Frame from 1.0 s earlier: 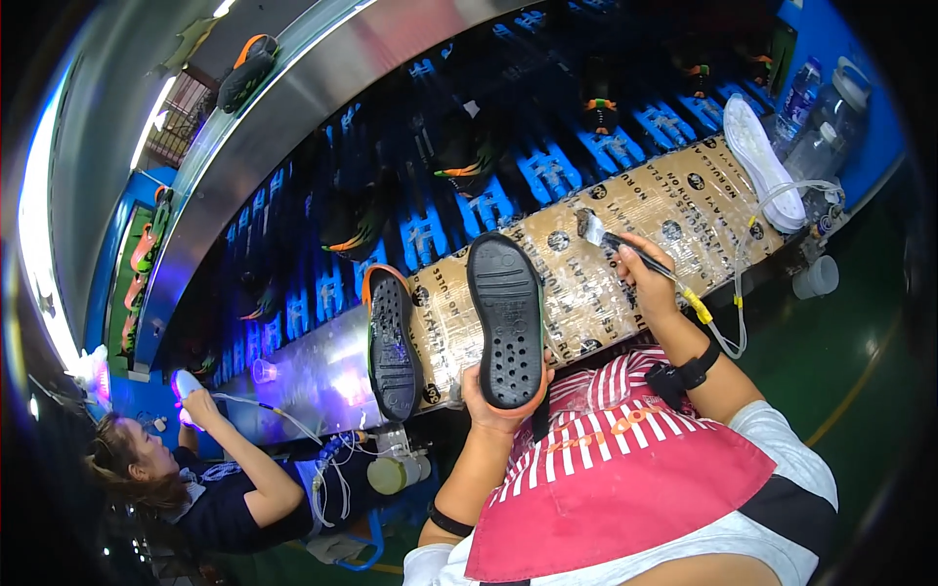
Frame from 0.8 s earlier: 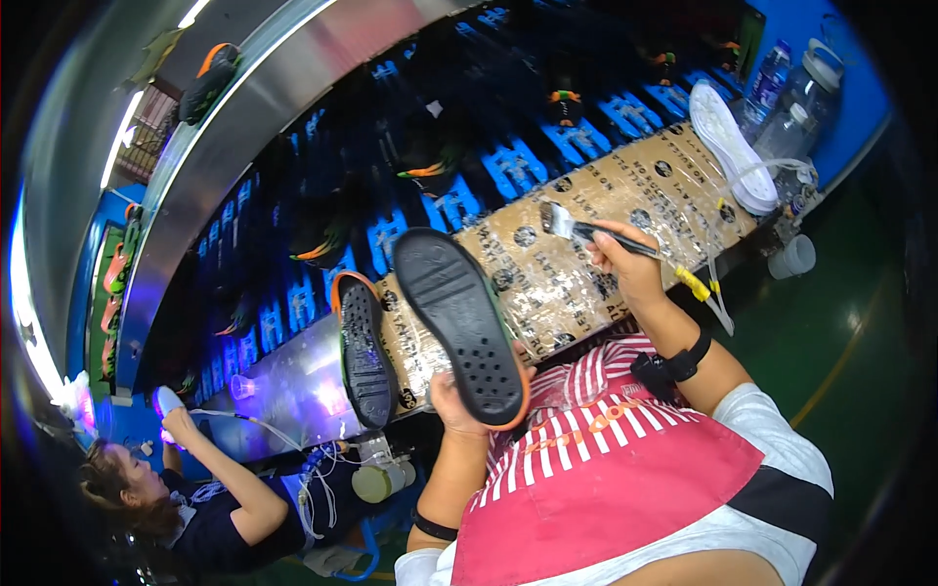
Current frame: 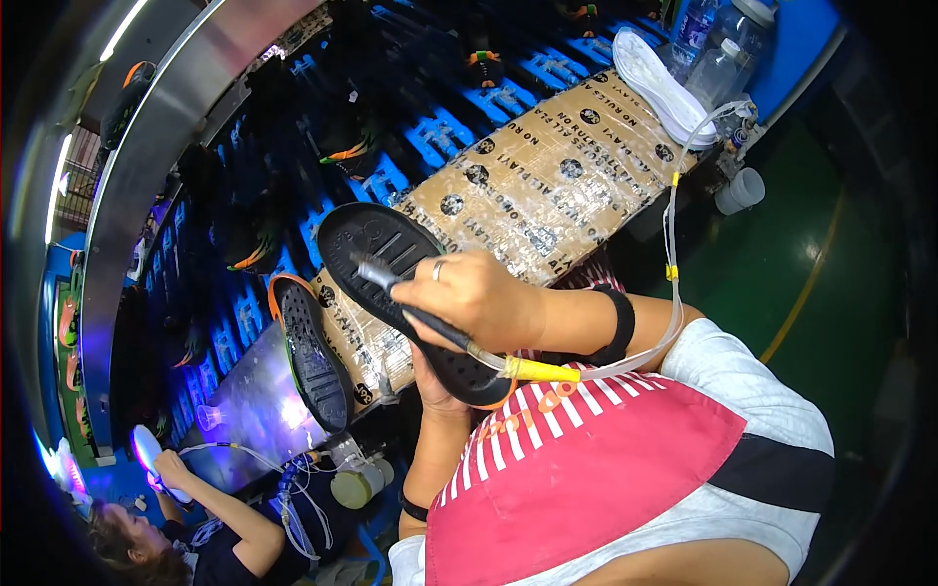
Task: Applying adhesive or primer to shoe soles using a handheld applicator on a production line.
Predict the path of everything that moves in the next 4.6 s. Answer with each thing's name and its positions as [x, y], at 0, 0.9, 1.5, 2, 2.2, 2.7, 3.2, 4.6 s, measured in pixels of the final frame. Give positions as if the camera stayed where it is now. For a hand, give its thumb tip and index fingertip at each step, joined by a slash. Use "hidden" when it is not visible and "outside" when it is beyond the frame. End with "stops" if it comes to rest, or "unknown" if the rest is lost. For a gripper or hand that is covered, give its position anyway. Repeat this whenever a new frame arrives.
black shoe sole with orange and green trim: [399, 278] [386, 299] [383, 305] [389, 309] [398, 311] [399, 288] [373, 302] [298, 315]
glue applicator brush with black handle and hose: [428, 318] [448, 326] [447, 323] [458, 269] [453, 290] [432, 345] [450, 359] [474, 365]
left hand: [405, 340]/[430, 302] [381, 331]/[410, 301] [381, 337]/[408, 308] [385, 341]/[417, 303] [397, 337]/[430, 301] [400, 347]/[436, 310] [380, 356]/[413, 321] [302, 368]/[340, 304]
right hand: [418, 320]/[403, 298] [434, 329]/[419, 303] [430, 336]/[417, 304] [443, 292]/[430, 265] [428, 305]/[414, 281] [414, 345]/[400, 321] [422, 365]/[407, 346] [454, 404]/[429, 395]

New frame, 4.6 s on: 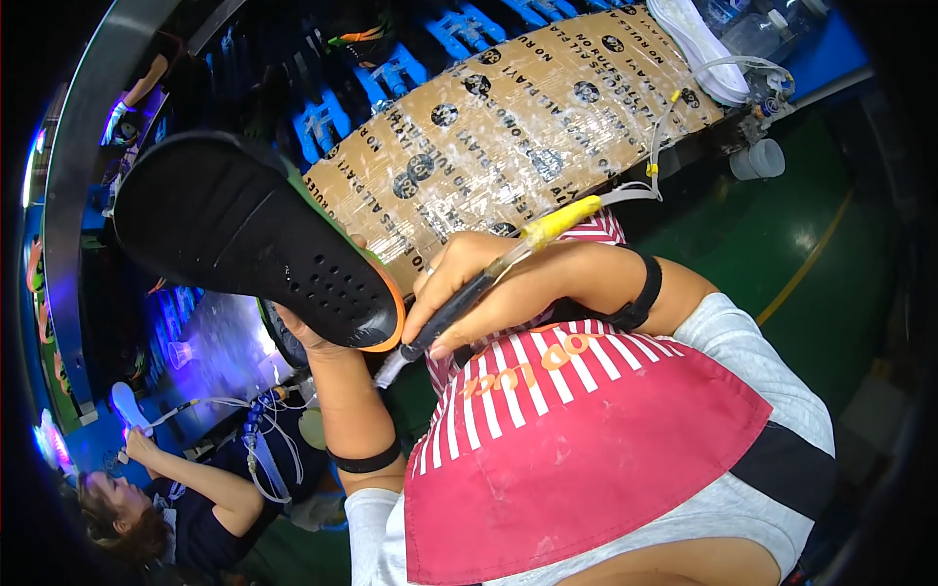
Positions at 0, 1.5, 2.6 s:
black shoe sole with orange and green trim: [261, 242] [417, 242] [275, 242]
glue applicator brush with black handle and hose: [457, 305] [466, 304] [495, 191]
left hand: [266, 302]/[310, 225] [379, 245]/[406, 235] [265, 283]/[286, 237]
right hand: [433, 350]/[405, 337] [460, 337]/[427, 332] [475, 223]/[451, 191]

